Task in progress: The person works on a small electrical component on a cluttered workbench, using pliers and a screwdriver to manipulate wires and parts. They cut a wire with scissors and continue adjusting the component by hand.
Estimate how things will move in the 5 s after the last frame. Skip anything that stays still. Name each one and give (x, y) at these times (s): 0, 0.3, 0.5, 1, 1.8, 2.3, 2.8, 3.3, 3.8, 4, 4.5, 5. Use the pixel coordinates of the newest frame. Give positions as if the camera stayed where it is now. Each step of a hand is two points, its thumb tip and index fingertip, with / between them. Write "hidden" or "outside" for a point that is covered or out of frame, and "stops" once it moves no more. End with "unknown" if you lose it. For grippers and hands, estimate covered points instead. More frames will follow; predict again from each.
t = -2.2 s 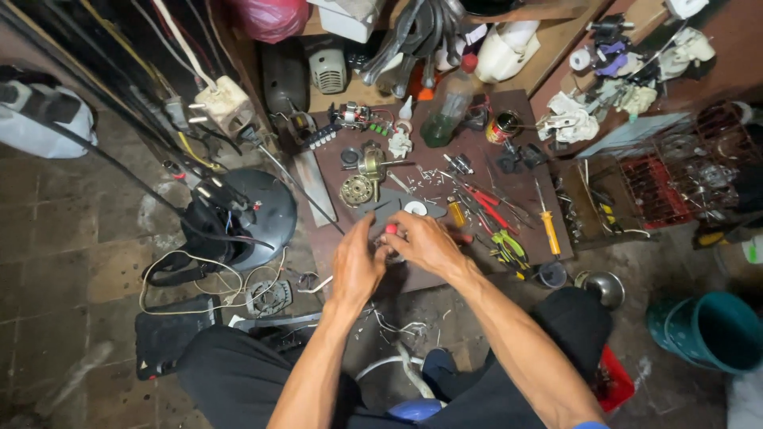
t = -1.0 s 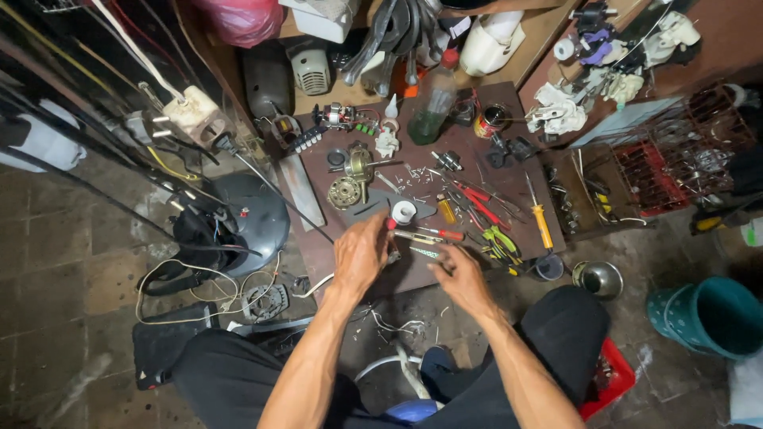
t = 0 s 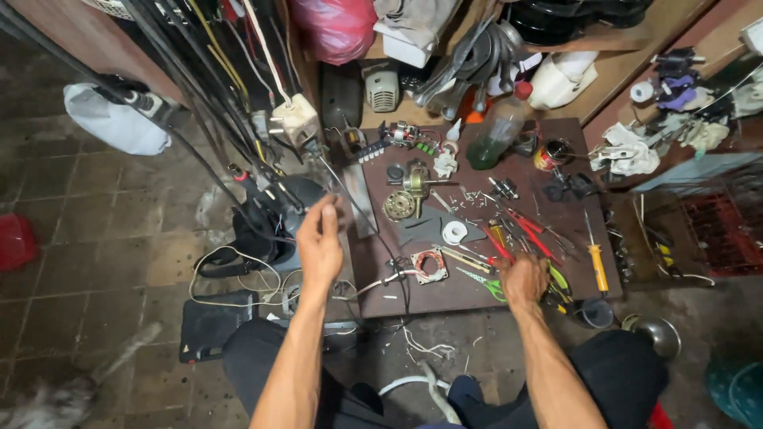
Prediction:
copper-wound motor stator with white lead: (429, 266) (429, 266) (429, 266) (429, 266) (429, 266) (429, 266) (425, 268) (425, 269) (414, 296) (416, 304) (404, 310) (408, 310)
black power cord with plug: (354, 205) (354, 205) (344, 189) (318, 146) (495, 236) hidden hidden hidden (529, 329) stops
left hand: (328, 207)/(334, 197) (314, 190)/(321, 180) (312, 221)/(315, 211) (307, 308)/(313, 302) (327, 313)/(332, 310) (349, 316)/(353, 316) (341, 318)/(345, 319) (348, 318)/(352, 317) (392, 303)/(404, 300) (395, 311)/(404, 310) (383, 308)/(401, 296) (400, 310)/(401, 299)
right hand: (505, 262)/(512, 264) (375, 191)/(386, 174) (296, 173)/(329, 138) (300, 157)/(332, 130) (492, 225)/(492, 212) (435, 292)/(428, 243) (436, 288)/(421, 248) (427, 293)/(421, 252) (403, 304)/(408, 297) (405, 313)/(425, 314) (530, 279)/(552, 283) (554, 270)/(566, 274)

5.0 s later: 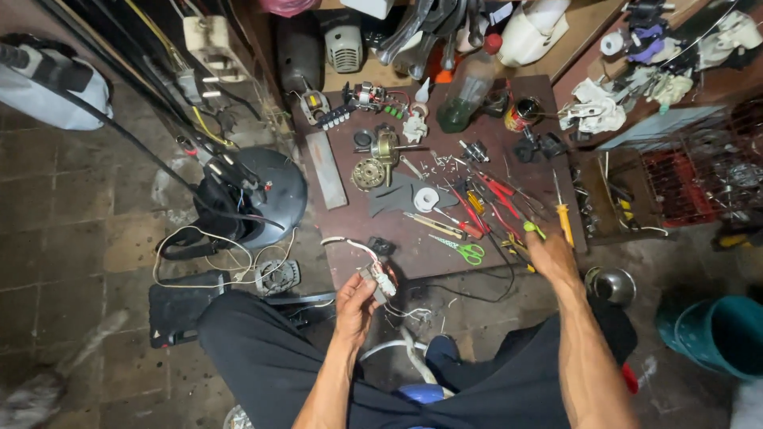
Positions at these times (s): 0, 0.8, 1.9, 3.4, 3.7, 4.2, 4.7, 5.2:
copper-wound motor stator with white lead: (381, 281) (394, 281) (413, 285) (419, 290) (415, 288) (416, 294) (417, 295) (393, 278)
green-handled needle-nose pliers: (532, 229) (491, 312) (490, 336) (475, 359) (490, 355) (478, 369) (479, 370) (507, 281)
left hand: (374, 282)/(374, 270) (391, 288)/(374, 259) (433, 306)/(386, 262) (440, 317)/(399, 267) (435, 313)/(401, 266) (432, 320)/(402, 259) (434, 325)/(407, 262) (405, 297)/(377, 259)
right hand: (525, 232)/(536, 234) (469, 309)/(479, 300) (476, 362)/(463, 314) (480, 393)/(451, 356) (484, 379)/(473, 380) (500, 407)/(455, 369) (500, 400)/(448, 376) (499, 291)/(496, 297)

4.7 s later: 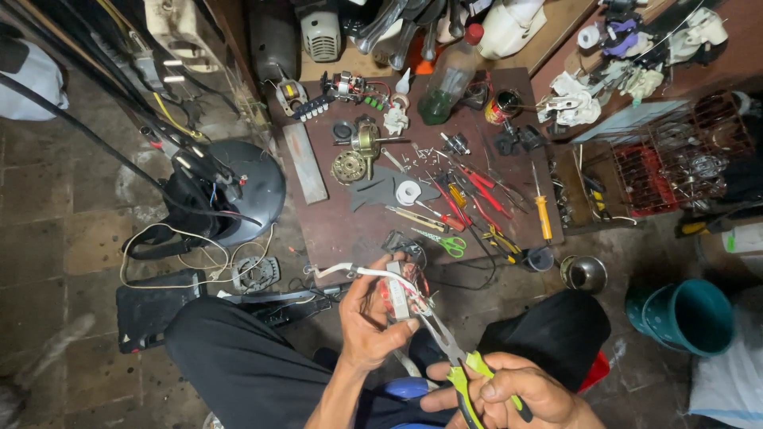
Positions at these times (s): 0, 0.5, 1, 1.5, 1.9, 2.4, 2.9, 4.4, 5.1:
copper-wound motor stator with white lead: (401, 292) (375, 274) (369, 279) (373, 273) (381, 271) (390, 274) (393, 274) stops
green-handled needle-nose pliers: (464, 366) (489, 274) (475, 222) stops
left hand: (418, 322)/(389, 258) (388, 293)/(358, 255) (384, 297)/(353, 267) (391, 286)/(359, 262) (408, 288)/(370, 256) (416, 294)/(374, 256) stops
right hand: (484, 394)/(432, 372) (481, 284)/(478, 291) (468, 227)/(487, 209) (412, 268)/(410, 249) (406, 277)/(401, 264) (411, 276)/(407, 267) (418, 280)/(411, 274) (422, 284)/(420, 281) (426, 285)/(420, 270)

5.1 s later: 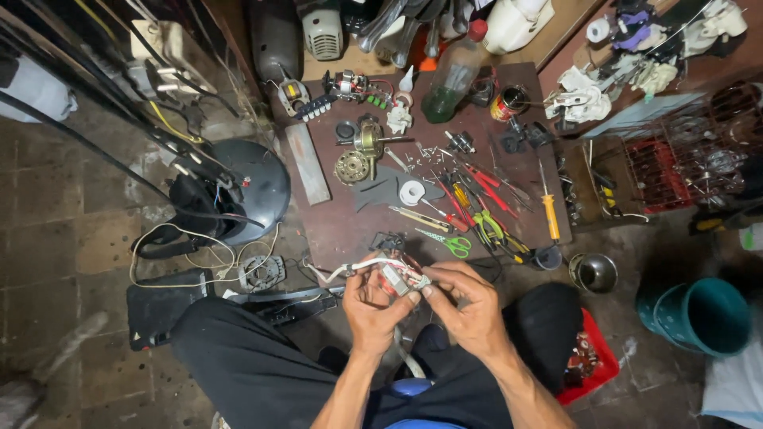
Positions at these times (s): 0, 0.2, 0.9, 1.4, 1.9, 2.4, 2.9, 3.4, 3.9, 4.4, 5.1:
copper-wound motor stator with white lead: (399, 279) (398, 280) (403, 281) (407, 287) (409, 287) (411, 288) (408, 286) (403, 277) (357, 239) (364, 250) (367, 244)
left hand: (416, 295)/(382, 258) (417, 297)/(381, 258) (411, 294)/(385, 258) (416, 299)/(394, 262) (417, 298)/(396, 261) (420, 300)/(396, 265) (416, 298)/(393, 262) (410, 299)/(385, 256) (370, 254)/(345, 234) (381, 267)/(351, 239) (374, 269)/(350, 237)
right hand: (429, 288)/(423, 273) (425, 286)/(421, 280) (444, 279)/(420, 268) (439, 284)/(414, 277) (432, 287)/(412, 280) (427, 285)/(416, 284) (430, 278)/(411, 267) (414, 301)/(419, 262) (434, 319)/(445, 300) (431, 348)/(436, 329) (436, 352)/(438, 333)

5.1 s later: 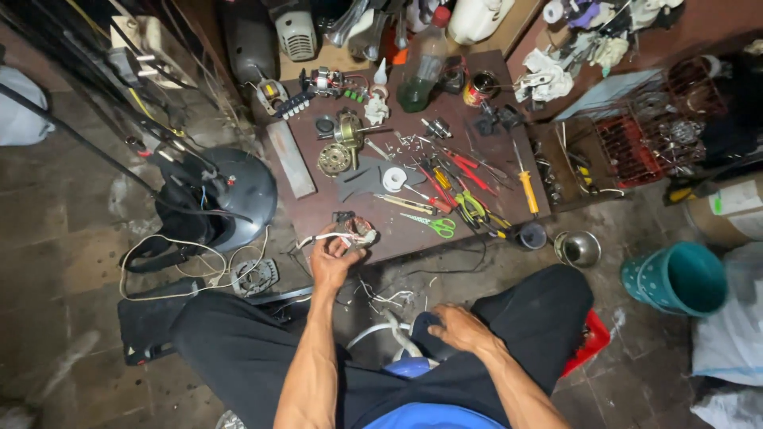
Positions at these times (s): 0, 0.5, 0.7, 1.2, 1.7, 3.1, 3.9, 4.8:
copper-wound motor stator with white lead: (355, 232) (353, 234) (344, 251) (352, 346) (353, 332) (353, 237) stops
short white wire: hidden hidden hidden hidden hidden (374, 298) (416, 297) (381, 319)
left hand: (363, 253)/(337, 225) (356, 256)/(339, 242) (348, 278)/(326, 262) (357, 386)/(322, 370) (352, 367)/(332, 356) (295, 277)/(318, 279) (401, 309)/(398, 295) (356, 317)/(359, 321)
right hand: (430, 329)/(431, 312) (423, 324)/(426, 324) (412, 323)/(412, 321) (396, 319)/(397, 320) (390, 333)/(390, 325) (448, 303)/(442, 295) (414, 308)/(427, 301) (450, 176)/(446, 187)

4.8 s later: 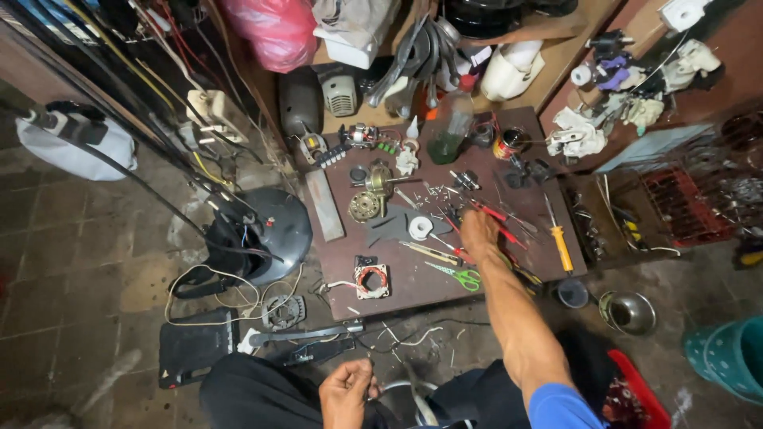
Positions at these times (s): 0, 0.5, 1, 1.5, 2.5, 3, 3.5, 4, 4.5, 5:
yellow lighter: (476, 227) (466, 215) (431, 339) (433, 359) (450, 359) (445, 355) (447, 267) (444, 251) stops
short white wire: (392, 368) (376, 377) (389, 318) (399, 344) (400, 345) (408, 343) (402, 321) (393, 320) (429, 324) (423, 327)
left hand: (368, 363)/(371, 368) (373, 359)/(373, 352) (388, 321)/(392, 318) (403, 335)/(407, 337) (416, 354)/(419, 363) (418, 351)/(420, 367) (400, 320)/(406, 321) (392, 317)/(392, 311) (363, 315)/(336, 269) (363, 304)/(346, 264)
right hand: (474, 226)/(469, 237) (466, 221)/(470, 216) (430, 319)/(415, 303) (427, 339)/(423, 335) (420, 353)/(413, 346) (424, 340)/(432, 350) (441, 278)/(451, 261) (394, 331)/(388, 322) (424, 317)/(421, 319) (422, 326)/(420, 323)

